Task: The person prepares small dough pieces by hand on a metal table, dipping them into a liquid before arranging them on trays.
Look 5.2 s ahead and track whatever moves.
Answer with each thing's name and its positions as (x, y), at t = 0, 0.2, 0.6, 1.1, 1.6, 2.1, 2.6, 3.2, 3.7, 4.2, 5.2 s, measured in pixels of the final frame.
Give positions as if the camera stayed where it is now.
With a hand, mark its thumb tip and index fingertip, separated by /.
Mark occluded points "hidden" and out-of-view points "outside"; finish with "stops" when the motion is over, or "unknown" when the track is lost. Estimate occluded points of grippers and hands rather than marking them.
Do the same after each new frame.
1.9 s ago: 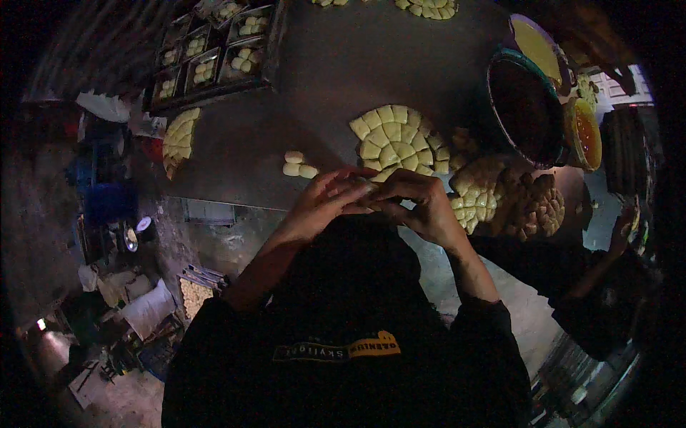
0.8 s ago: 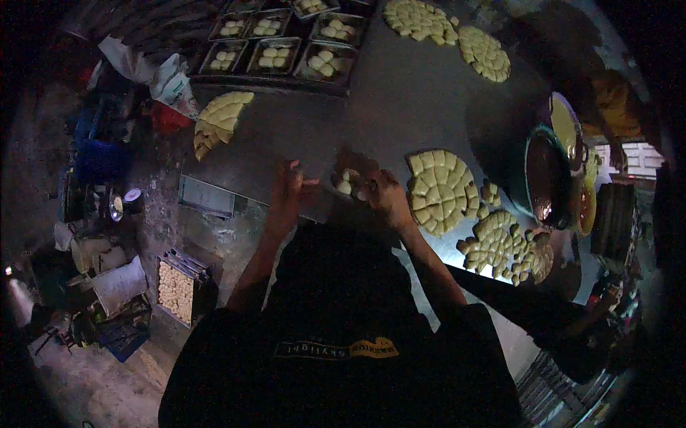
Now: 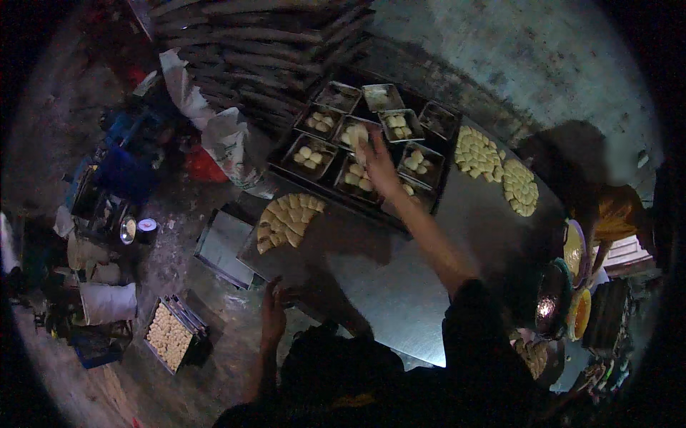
cluster of small filled dough pieces: (359, 136) (346, 74) (342, 98) stops
small pale dough piece: (361, 143) (349, 77) hidden hidden hidden hidden hidden hidden hidden hidden hidden
small pale dough piece: hidden hidden hidden (500, 340) (484, 334) (504, 352) (504, 386) (534, 301) (537, 299) (452, 307) (473, 340)
left hand: (278, 290)/(280, 277) (262, 300)/(265, 289) (263, 302)/(270, 293) (365, 269)/(365, 270) (472, 349)/(472, 347) (499, 354)/(504, 345) (510, 404)/(522, 380) (491, 376)/(491, 317) (475, 352)/(477, 329) (442, 317)/(446, 309) (473, 335)/(475, 328)
right hand: (360, 142)/(365, 129) (344, 85)/(351, 67) (348, 151)/(359, 129) (494, 336)/(493, 337) (477, 338)/(487, 334) (499, 360)/(509, 354) (505, 385)/(501, 382) (535, 304)/(535, 300) (534, 305)/(533, 298) (461, 319)/(462, 308) (484, 345)/(488, 336)

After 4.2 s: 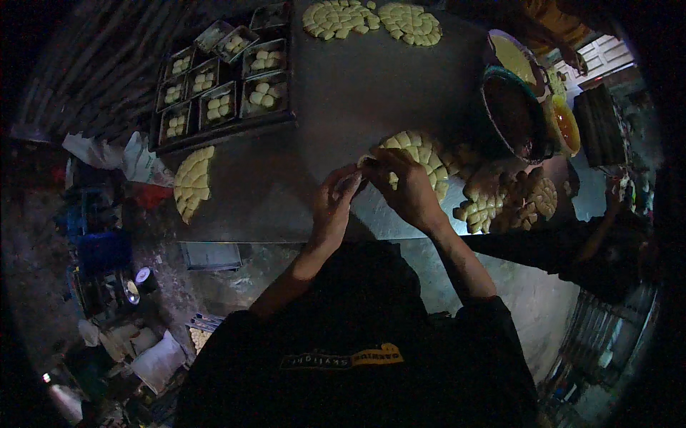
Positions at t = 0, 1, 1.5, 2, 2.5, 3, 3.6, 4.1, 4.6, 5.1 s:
small pale dough piece: (364, 164) (414, 188) (419, 204) (360, 202) (339, 194) stops
small pale dough piece: hidden hidden hidden hidden hidden (456, 168) (461, 190) (486, 213) (520, 147) (546, 119)
left hand: (357, 181)/(360, 170) (410, 182)/(411, 175) (430, 216)/(427, 195) (353, 189)/(354, 182) (341, 225)/(342, 202) (378, 210)/(381, 184) (456, 196)/(454, 184) (504, 231)/(505, 212) (498, 210)/(487, 157) (433, 205)/(395, 164)
right hand: (379, 171)/(374, 158) (431, 188)/(427, 175) (429, 207)/(426, 199) (377, 221)/(362, 208) (383, 185)/(383, 170) (455, 165)/(463, 146) (460, 200)/(465, 187) (483, 220)/(483, 202) (529, 160)/(520, 148) (549, 108)/(548, 105)

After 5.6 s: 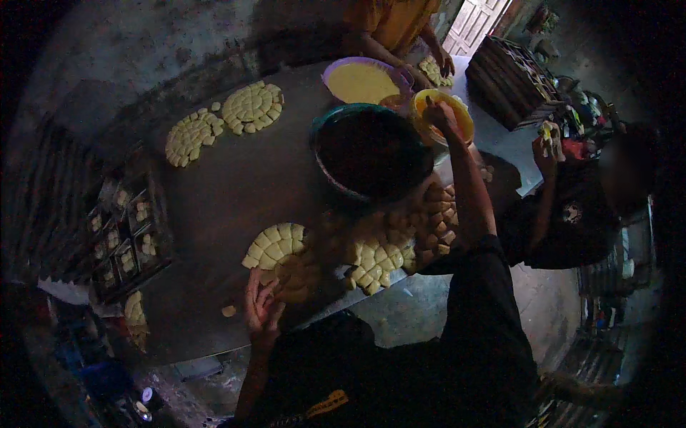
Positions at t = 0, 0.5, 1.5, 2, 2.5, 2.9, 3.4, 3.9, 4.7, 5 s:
small pale dough piece: (429, 105) (240, 306) (226, 324) (254, 313) (252, 319) (227, 322) (227, 311) stops
small pale dough piece: hidden hidden hidden hidden hidden hidden hidden (332, 218) (315, 289) (294, 319)
left hand: (282, 302)/(254, 271) (228, 298)/(242, 284) (239, 326)/(237, 309) (256, 305)/(266, 298) (267, 320)/(262, 306) (224, 319)/(225, 307) (240, 313)/(226, 287) (244, 300)/(228, 274) (331, 295)/(325, 271) (316, 335)/(327, 292)
right hand: (425, 99)/(430, 110) (246, 278)/(254, 281) (255, 320)/(252, 314) (274, 305)/(261, 295) (266, 313)/(254, 309) (245, 319)/(234, 311) (237, 297)/(227, 289) (321, 233)/(321, 213) (314, 292)/(309, 278) (304, 311)/(293, 310)

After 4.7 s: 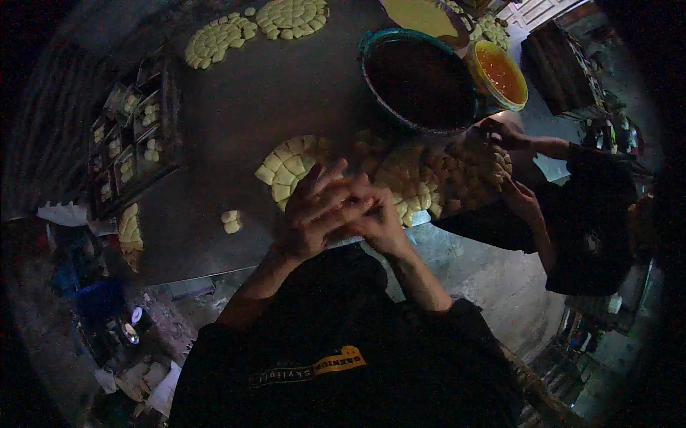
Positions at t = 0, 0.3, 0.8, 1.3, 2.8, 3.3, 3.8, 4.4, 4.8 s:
small pale dough piece: (343, 212) (315, 244) (398, 87) (398, 88) (283, 220) (273, 229) (246, 245) (237, 219) (223, 237)
left hand: (361, 223)/(360, 193) (340, 269)/(359, 217) (290, 228)/(250, 161) (246, 230)/(234, 187) (286, 223)/(282, 213) (273, 225)/(280, 209) (245, 231)/(251, 223) (243, 231)/(236, 196) (233, 240)/(222, 219)
right hand: (341, 216)/(338, 198) (330, 236)/(316, 233) (394, 92)/(402, 91) (405, 93)/(399, 80) (304, 216)/(292, 201) (297, 231)/(286, 221) (277, 267)/(248, 259) (256, 223)/(245, 219) (255, 203)/(251, 192)

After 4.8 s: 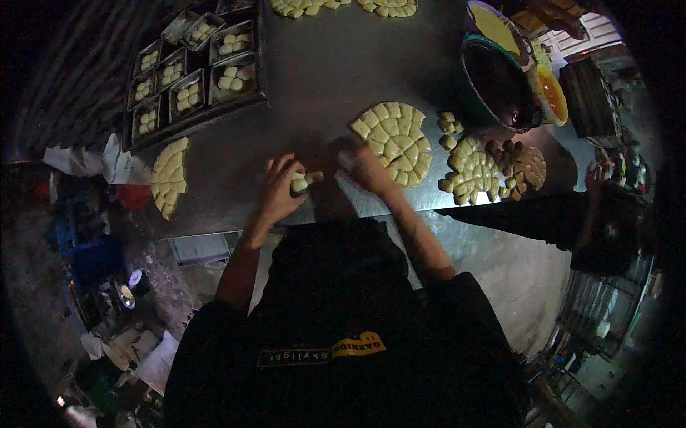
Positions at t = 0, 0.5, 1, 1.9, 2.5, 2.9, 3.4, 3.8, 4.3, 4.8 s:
small pale dough piece: (300, 184) (317, 179) stops
small pale dough piece: hidden (415, 116) (471, 149) (513, 106) (539, 86) (521, 63) (364, 154) (353, 157) (384, 169) (391, 174)
left hand: (304, 191)/(299, 166) (409, 154)/(403, 133) (469, 160)/(465, 147) (506, 191)/(462, 106) (380, 178)/(341, 143) (391, 162)/(385, 140) (355, 159)/(354, 144) (340, 163)/(341, 149) (384, 176)/(382, 161) (378, 166)/(383, 162)
right hand: (343, 155)/(338, 143) (422, 114)/(426, 101) (474, 162)/(484, 143) (517, 112)/(514, 104) (539, 75)/(538, 78) (518, 54)/(516, 53) (383, 144)/(376, 141) (373, 163)/(362, 140) (395, 175)/(395, 167) (407, 183)/(399, 170)

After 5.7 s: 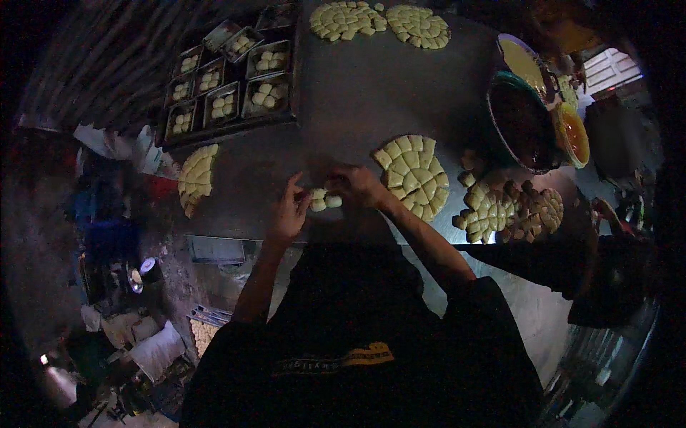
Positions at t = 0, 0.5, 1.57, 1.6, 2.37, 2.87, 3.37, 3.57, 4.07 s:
small pale dough piece: (318, 194) (333, 188) hidden hidden hidden hidden hidden hidden hidden
small pale dough piece: (318, 205) (331, 195) hidden hidden hidden hidden hidden hidden hidden
small pale dough piece: hidden hidden hidden hidden (385, 158) (385, 158) (374, 167) (345, 170) (385, 208)
left hand: (316, 203)/(303, 176) (338, 197)/(341, 180) (217, 29)/(211, 27) (219, 30)/(213, 28) (373, 212)/(374, 203) (379, 212)/(383, 204) (345, 196)/(350, 180) (339, 177)/(341, 153) (401, 235)/(407, 205)
right hand: (334, 191)/(327, 178) (361, 152)/(360, 144) (340, 163)/(347, 161) (342, 174)/(347, 171) (430, 177)/(435, 169) (418, 139)/(414, 126) (376, 185)/(384, 168) (362, 183)/(374, 163) (383, 222)/(379, 208)

